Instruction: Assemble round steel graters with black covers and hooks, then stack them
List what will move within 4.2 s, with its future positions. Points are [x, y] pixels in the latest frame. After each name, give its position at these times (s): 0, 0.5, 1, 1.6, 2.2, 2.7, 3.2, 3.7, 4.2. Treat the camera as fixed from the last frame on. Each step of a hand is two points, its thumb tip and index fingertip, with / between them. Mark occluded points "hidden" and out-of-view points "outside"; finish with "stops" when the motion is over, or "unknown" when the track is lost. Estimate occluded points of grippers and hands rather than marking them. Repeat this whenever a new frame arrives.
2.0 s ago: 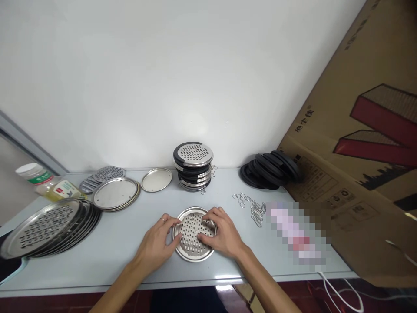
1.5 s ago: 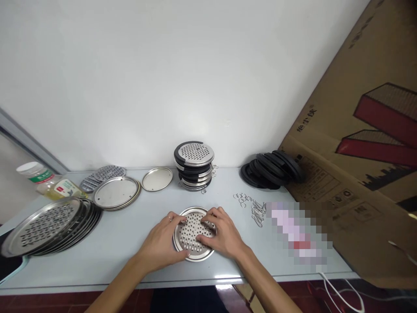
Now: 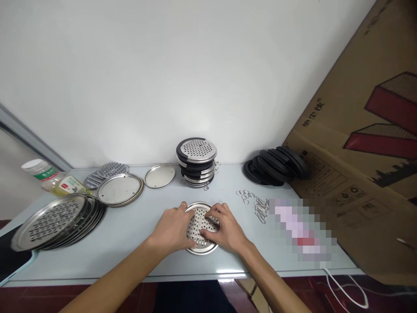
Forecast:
round steel tray with grater insert: [200, 228] [198, 228] [198, 229] [198, 229] [197, 234] stops
left hand: [194, 245]/[194, 216] [193, 232]/[189, 213] [197, 240]/[191, 214] [193, 241]/[190, 214] [186, 234]/[185, 228] [199, 217]/[205, 212] [196, 218]/[201, 213] [198, 220]/[204, 216] [177, 226]/[184, 214]
right hand: [203, 231]/[204, 220] [203, 230]/[204, 220] [199, 233]/[205, 221] [208, 224]/[210, 215] [206, 223]/[207, 219] [204, 228]/[205, 222] [201, 231]/[207, 220] [202, 229]/[207, 221] [206, 218]/[209, 217]

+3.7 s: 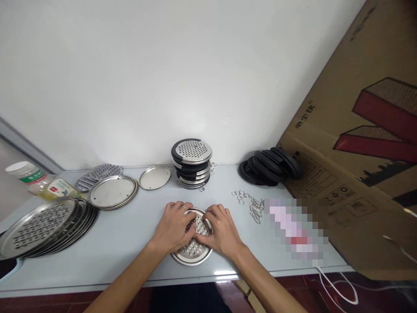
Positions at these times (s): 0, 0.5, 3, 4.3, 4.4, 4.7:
perforated steel grater lid: [36, 227] [36, 227] hidden [191, 231] [191, 230] [195, 237]
left hand: [194, 222]/[199, 217] [173, 229]/[179, 216] unknown
right hand: [198, 231]/[203, 222] [202, 220]/[205, 219] [208, 214]/[208, 214] [208, 220]/[205, 212] [208, 219]/[205, 212] [201, 233]/[204, 210]

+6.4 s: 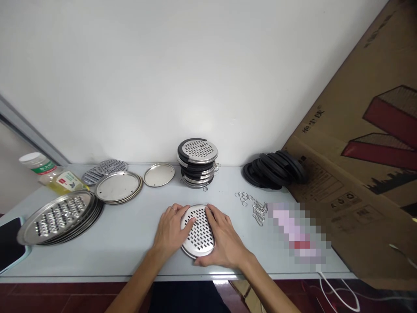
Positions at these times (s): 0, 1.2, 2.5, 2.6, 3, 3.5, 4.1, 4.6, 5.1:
perforated steel grater lid: [198, 230] [200, 224] [161, 260] [164, 261] [169, 259] [191, 248] [199, 247] [200, 245] [202, 245]
round black cover: [295, 165] hidden [216, 235] [213, 238] [212, 253] [217, 254] [221, 253] stops
left hand: [192, 217]/[190, 206] [200, 249]/[204, 216] [145, 287]/[153, 247] [140, 281]/[155, 248] [143, 265]/[163, 245] [167, 269]/[182, 231] [194, 244]/[191, 214] [198, 247]/[194, 210] [200, 250]/[200, 213]

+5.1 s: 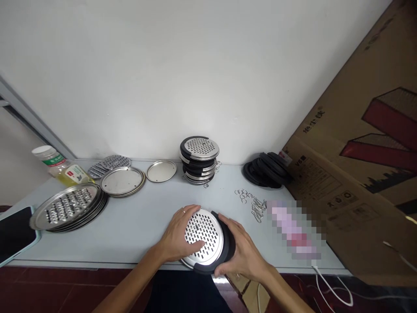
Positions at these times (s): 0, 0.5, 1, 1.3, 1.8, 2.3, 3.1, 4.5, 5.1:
perforated steel grater lid: [201, 237] [202, 238] [202, 234] [208, 231] [197, 235] hidden hidden hidden hidden
round black cover: [220, 244] [218, 247] [218, 245] [214, 241] [203, 229] [189, 230] [188, 226] stops
left hand: [200, 243]/[200, 208] [196, 228]/[195, 206] [196, 222]/[194, 206] [200, 228]/[198, 207] [179, 226]/[189, 221] [166, 245]/[171, 214] [168, 242]/[169, 211] [198, 226]/[203, 218] [245, 216]/[246, 212]
right hand: [216, 281]/[218, 215] [212, 284]/[219, 212] [211, 279]/[223, 212] [218, 244]/[229, 209] [218, 238]/[213, 230] [200, 252]/[201, 215] [195, 260]/[207, 209] [256, 214]/[258, 219] [267, 212]/[264, 218]

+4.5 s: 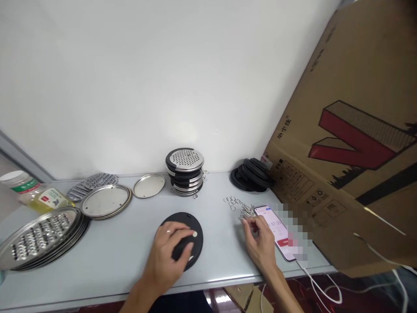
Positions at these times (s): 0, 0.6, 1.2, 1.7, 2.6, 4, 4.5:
small metal hook: [246, 217] [250, 216] [247, 219] [230, 241] [204, 261] [212, 262] [202, 271]
small metal ring: hidden hidden hidden [220, 240] [198, 264] [198, 281] [199, 281]
left hand: [186, 242]/[191, 233] [234, 225]/[235, 220] [233, 216]/[232, 215] [222, 237]/[219, 242] [198, 265]/[196, 272] [201, 288]/[201, 288] [200, 284]/[205, 291]
right hand: [244, 221]/[246, 227] [253, 218]/[252, 224] [247, 220]/[247, 222] [230, 245]/[231, 254] [201, 264]/[204, 276] [208, 272]/[211, 279] [198, 280]/[207, 286]

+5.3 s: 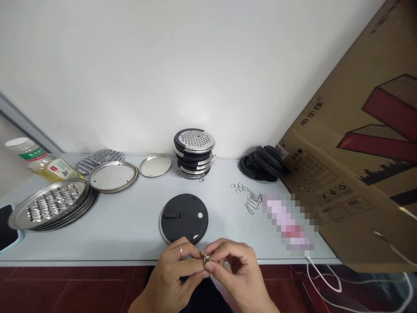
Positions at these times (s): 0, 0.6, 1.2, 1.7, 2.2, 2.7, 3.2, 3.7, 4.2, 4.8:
small metal hook: [207, 256] [215, 287] [215, 283] [216, 272] [214, 277] [214, 271] [217, 276] [216, 273] [218, 275] [211, 266]
small metal ring: [205, 259] [213, 294] [211, 291] [210, 281] [209, 279] [212, 281] [215, 282] [215, 281] [216, 280] [212, 271]
left hand: [204, 266]/[209, 277] [210, 297]/[216, 309] [209, 292]/[211, 305] [200, 282]/[204, 296] [199, 277]/[204, 290] [201, 279]/[207, 292] [202, 282]/[209, 296] [202, 279]/[208, 292] [203, 281]/[209, 293] [201, 277]/[208, 290]
right hand: [205, 263]/[209, 267] [215, 299]/[220, 292] [218, 302]/[222, 287] [222, 274]/[222, 279] [222, 278]/[222, 290] [220, 267]/[221, 278] [227, 271]/[225, 283] [224, 267]/[223, 285] [228, 269]/[223, 285] [209, 254]/[218, 281]

